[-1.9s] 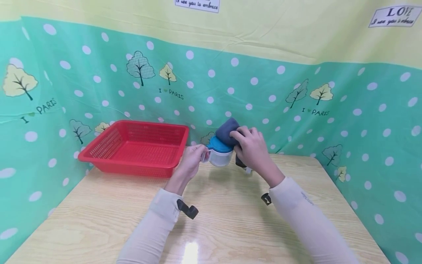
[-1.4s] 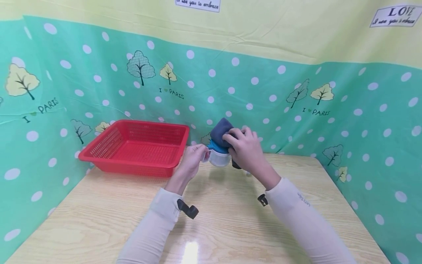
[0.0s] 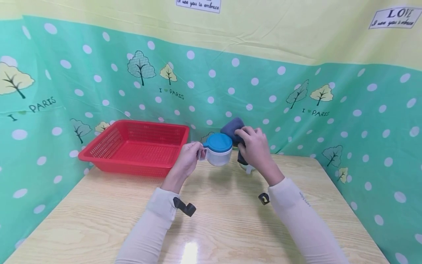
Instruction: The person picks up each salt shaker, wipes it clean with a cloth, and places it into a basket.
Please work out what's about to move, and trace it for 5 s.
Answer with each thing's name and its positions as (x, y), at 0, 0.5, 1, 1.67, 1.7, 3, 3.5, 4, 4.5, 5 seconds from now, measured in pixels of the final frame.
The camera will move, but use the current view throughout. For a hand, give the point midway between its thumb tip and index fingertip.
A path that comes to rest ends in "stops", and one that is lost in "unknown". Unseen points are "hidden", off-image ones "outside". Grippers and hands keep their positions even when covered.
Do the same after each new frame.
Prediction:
blue-lidded salt shaker: (219, 150) (218, 148) (215, 146) (212, 143) (212, 143) (210, 140) (210, 138) stops
dark gray cloth: (234, 131) (235, 139) (235, 143) (232, 146) (232, 146) (223, 158) (216, 161) (214, 163) (218, 163) (220, 163)
left hand: (200, 150) (199, 149) (197, 147) (195, 146) (195, 146) (197, 144) (198, 143) (197, 141) stops
right hand: (235, 138) (234, 143) (234, 148) (232, 153) (231, 153) (221, 164) (215, 170) (215, 171) (220, 167) (222, 163)

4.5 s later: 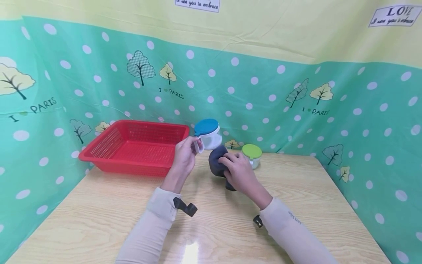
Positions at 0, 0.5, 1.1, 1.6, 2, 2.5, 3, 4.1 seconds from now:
blue-lidded salt shaker: (208, 134) (210, 135) (212, 136) (216, 138) (216, 139) (216, 136) stops
dark gray cloth: (218, 162) (219, 163) (222, 161) (229, 157) (232, 156) (220, 164) (224, 161) (221, 163)
right hand: (220, 166) (222, 162) (226, 156) (233, 151) (237, 148) (228, 154) (231, 152) (227, 158)

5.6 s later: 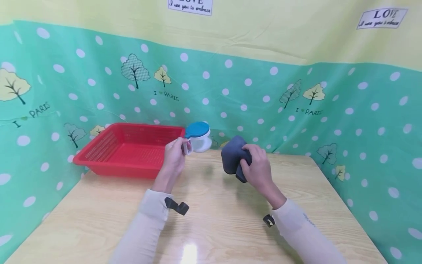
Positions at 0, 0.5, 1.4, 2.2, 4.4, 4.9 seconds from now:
blue-lidded salt shaker: (198, 137) (174, 135) (158, 142) (161, 146) hidden (160, 150)
dark gray cloth: (234, 156) (251, 154) (275, 156) (283, 175) (289, 176) (287, 177)
left hand: (184, 141) (157, 139) (145, 143) (149, 146) unknown
right hand: (242, 154) (258, 152) (284, 153) (292, 166) (296, 171) (289, 169)

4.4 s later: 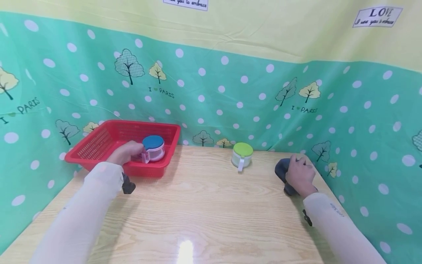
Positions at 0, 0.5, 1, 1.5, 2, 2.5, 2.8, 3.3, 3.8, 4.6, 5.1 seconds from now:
dark gray cloth: (284, 174) (282, 175) (283, 175) (295, 168) (287, 179) (286, 179) (286, 180) (285, 181) (283, 179) (280, 178) (280, 177)
right hand: (291, 169) (284, 167) (286, 165) (297, 160) (283, 171) (275, 176) (278, 171) (276, 176) stops

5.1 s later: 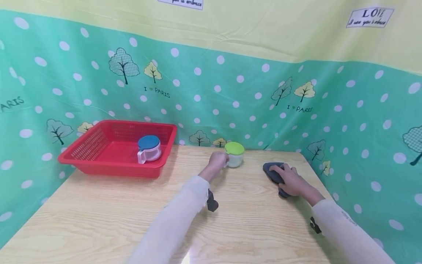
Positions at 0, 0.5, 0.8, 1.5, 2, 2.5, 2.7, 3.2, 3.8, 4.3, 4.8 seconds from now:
green-lidded salt shaker: (234, 154) (230, 148) (228, 142) (220, 139) (216, 143) (217, 146) (217, 146) (218, 147) (215, 142) stops
dark gray cloth: (276, 176) (276, 176) (276, 175) (275, 172) (266, 166) (255, 164) (249, 164) (238, 162) (225, 164) (236, 156) (226, 161)
left hand: (225, 160) (219, 152) (216, 145) (204, 142) (201, 146) (200, 148) (200, 148) (202, 148) (199, 145) stops
right hand: (274, 177) (274, 177) (275, 176) (276, 171) (267, 166) (256, 166) (251, 166) (240, 167) (229, 167) (237, 160) (228, 165)

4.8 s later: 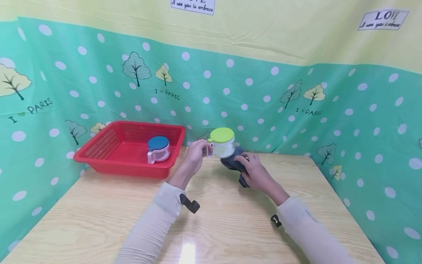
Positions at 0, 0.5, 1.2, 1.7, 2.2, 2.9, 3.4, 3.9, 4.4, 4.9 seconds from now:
green-lidded salt shaker: (222, 142) (221, 141) (223, 144) (221, 142) (218, 141) (217, 142) (216, 142) (215, 141) (213, 140) (216, 145)
dark gray cloth: (234, 163) (229, 163) (241, 158) (234, 160) (223, 164) (241, 151) (235, 154) (227, 153) (228, 155) (235, 156)
left hand: (207, 145) (206, 145) (205, 146) (203, 144) (200, 143) stops
right hand: (236, 166) (233, 167) (241, 159) (236, 163) (230, 167) (245, 156) (239, 161) (231, 160) (232, 162) (240, 161)

